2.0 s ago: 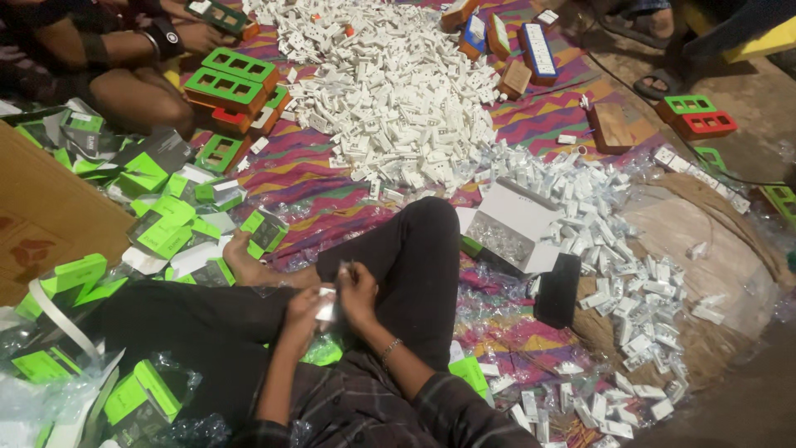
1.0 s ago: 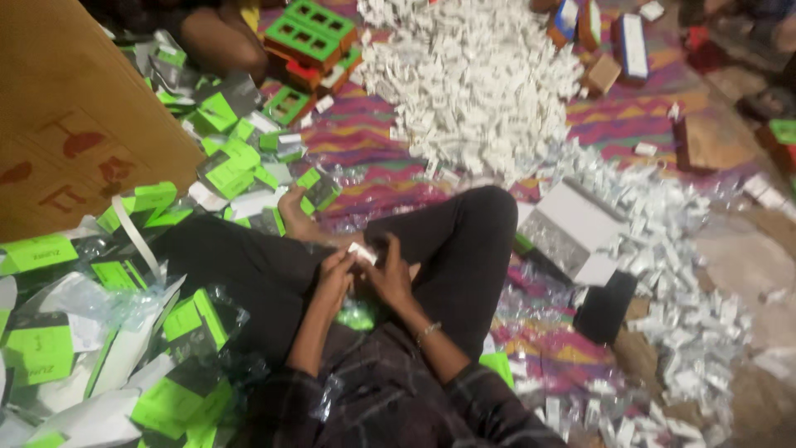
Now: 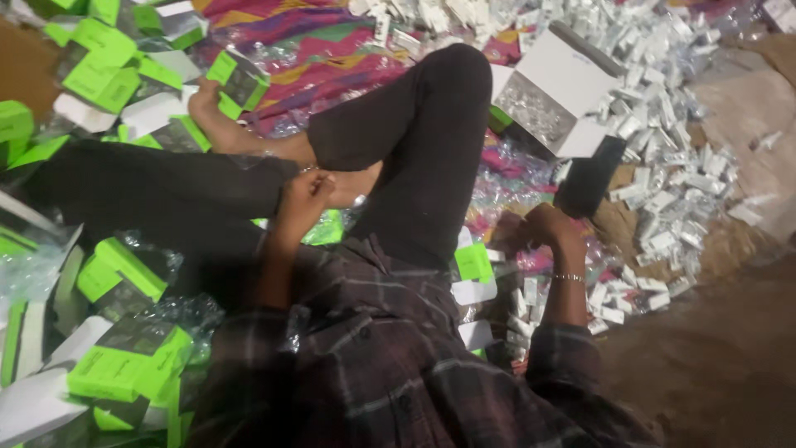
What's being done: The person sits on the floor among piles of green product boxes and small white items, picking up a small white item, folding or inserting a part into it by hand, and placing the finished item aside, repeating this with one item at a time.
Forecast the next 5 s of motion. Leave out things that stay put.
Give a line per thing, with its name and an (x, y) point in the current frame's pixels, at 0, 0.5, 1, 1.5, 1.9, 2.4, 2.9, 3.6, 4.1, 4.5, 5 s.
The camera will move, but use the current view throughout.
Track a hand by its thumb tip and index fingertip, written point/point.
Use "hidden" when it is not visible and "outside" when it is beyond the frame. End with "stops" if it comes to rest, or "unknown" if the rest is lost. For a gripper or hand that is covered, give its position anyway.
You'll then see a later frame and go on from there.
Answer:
small white plastic switch module: hidden hidden hidden hidden hidden hidden (311, 145) (310, 152) (312, 159) (310, 165) (319, 162)
small white plastic switch module: hidden hidden hidden hidden hidden hidden (319, 173) (315, 179) (322, 182) (324, 188) (323, 194)
left hand: (331, 181)/(331, 178) (331, 182)/(330, 179) (338, 174)/(336, 169) (349, 158)/(348, 158) (351, 152)/(350, 150) (299, 135)/(307, 123) (311, 147)/(314, 133) (298, 147)/(313, 136) (303, 148)/(323, 143) (301, 150)/(321, 149) (309, 155)/(324, 148)
right hand: (517, 234)/(523, 234) (651, 203)/(690, 211) (635, 217)/(668, 223) unknown

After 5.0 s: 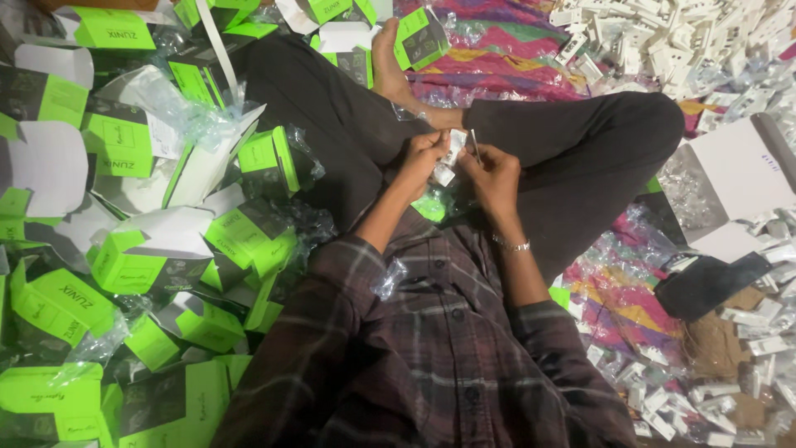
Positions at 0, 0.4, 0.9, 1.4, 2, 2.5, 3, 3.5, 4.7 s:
small white plastic switch module: (455, 144) (456, 147) (459, 151) (456, 149) (462, 149) (463, 155) (460, 155) (477, 163) (448, 138)
small white plastic switch module: (443, 174) (445, 177) (442, 179) (442, 185) (441, 181) (443, 187) (447, 193) hidden (453, 177)
thin metal blade tool: (475, 146) (476, 143) (478, 139) (479, 136) (485, 136) (490, 136) (493, 139) (519, 135) hidden
left hand: (451, 134)/(466, 134) (452, 137)/(466, 137) (459, 139)/(454, 153) (457, 149)/(465, 141) (453, 135)/(464, 134) (460, 148)/(464, 138) (463, 157)/(467, 146) (471, 171)/(473, 155) (441, 128)/(458, 133)
right hand: (463, 155)/(466, 150) (461, 159)/(462, 156) (467, 155)/(471, 146) (483, 146)/(483, 141) (458, 154)/(464, 145) (471, 147)/(466, 145) (477, 142)/(472, 144) (500, 128)/(491, 133) (460, 142)/(456, 149)

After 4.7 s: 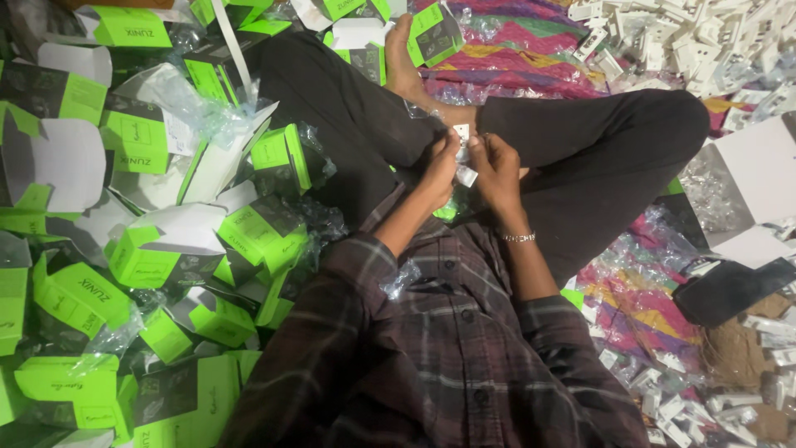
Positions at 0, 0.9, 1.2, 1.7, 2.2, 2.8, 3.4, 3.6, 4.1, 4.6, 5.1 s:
small white plastic switch module: (461, 136) (457, 134) (462, 132) (457, 137) (443, 129) (444, 128) (448, 126) (446, 125) (442, 131) (477, 158) (572, 85)
small white plastic switch module: (465, 175) (461, 181) (459, 185) (465, 182) (456, 171) (457, 174) (450, 177) (446, 175) (440, 187) (434, 198) (436, 181)
left hand: (454, 125)/(471, 131) (452, 127)/(464, 126) (462, 133)/(470, 128) (474, 146)/(465, 121) (461, 129)/(450, 113) (462, 129)/(452, 117) (465, 133)/(456, 109) (461, 134)/(455, 113) (459, 143)/(450, 135) (459, 183)/(463, 174) (476, 184)/(479, 176)
right hand: (473, 140)/(469, 146) (461, 156)/(464, 153) (470, 149)/(469, 151) (483, 143)/(483, 147) (465, 157)/(468, 154) (463, 159)/(467, 154) (461, 162)/(466, 148) (457, 161)/(465, 155) (743, 218)/(741, 222) (507, 177)/(525, 153) (572, 121)/(598, 104)

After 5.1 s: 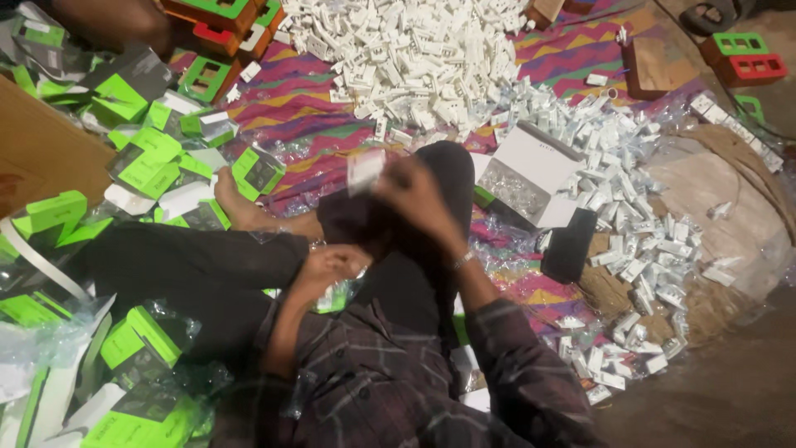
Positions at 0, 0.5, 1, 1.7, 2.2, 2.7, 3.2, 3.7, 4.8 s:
small white plastic switch module: (317, 283) (306, 266) (323, 242) (314, 255) (311, 252) (306, 253) (317, 254) (319, 241) (317, 240)
left hand: (352, 267)/(353, 259) (284, 233)/(299, 240) (319, 232)/(318, 219) (306, 229)/(312, 229) (301, 234)/(312, 234) (298, 232)/(312, 237) (305, 232)/(319, 233) (331, 238)/(326, 238) (317, 235)/(312, 222)
right hand: (380, 194)/(392, 174) (310, 275)/(312, 250) (333, 247)/(330, 240) (331, 254)/(325, 230) (330, 257)/(320, 242) (331, 272)/(323, 267) (323, 258)/(327, 250) (331, 244)/(339, 244) (328, 248)/(328, 237)

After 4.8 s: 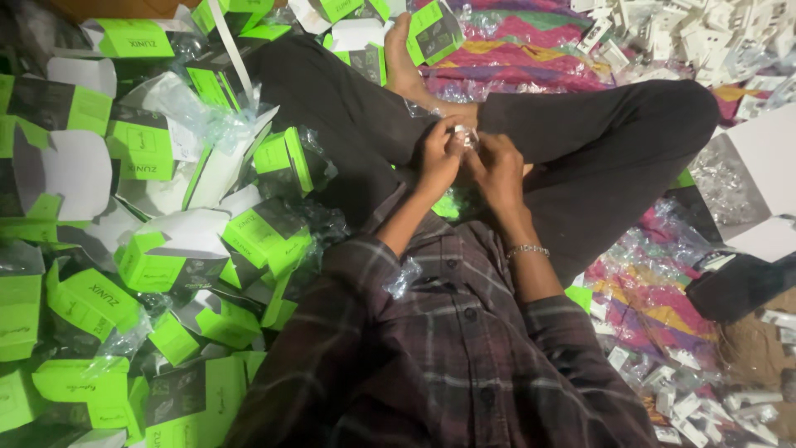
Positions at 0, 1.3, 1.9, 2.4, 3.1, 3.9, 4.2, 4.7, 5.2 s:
small white plastic switch module: (463, 136) (462, 146) (465, 141) (458, 139) (456, 125) (475, 135) (469, 134) (464, 127) (445, 128)
thin metal blade tool: hidden hidden (484, 139) hidden hidden (508, 133) (505, 134) hidden hidden
left hand: (464, 130)/(465, 114) (459, 134)/(463, 119) (469, 137)/(466, 118) (471, 147)/(464, 122) (459, 127)/(454, 115) (485, 138)/(484, 121) (473, 130)/(474, 112) (479, 135)/(480, 111) (446, 108)/(457, 110)
right hand: (471, 150)/(476, 138) (490, 148)/(493, 141) (485, 144)/(489, 141) (745, 216)/(755, 213) (464, 127)/(472, 118) (501, 122)/(483, 137) (499, 119)/(481, 130) (495, 124)/(484, 135) (466, 142)/(467, 143)

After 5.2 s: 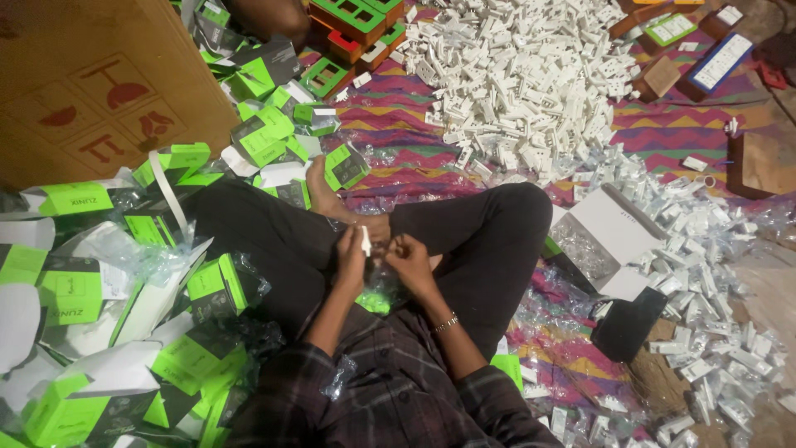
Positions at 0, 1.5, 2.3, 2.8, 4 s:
small white plastic switch module: hidden hidden (562, 299) (386, 255) (382, 258)
left hand: (363, 224)/(373, 224) (384, 261)/(379, 256) (400, 260)/(398, 251) (381, 238)/(394, 236) (378, 237)/(384, 241)
right hand: (384, 249)/(386, 250) (574, 366)/(586, 366) (558, 322)/(563, 312) (386, 266)/(385, 254) (397, 274)/(396, 267)

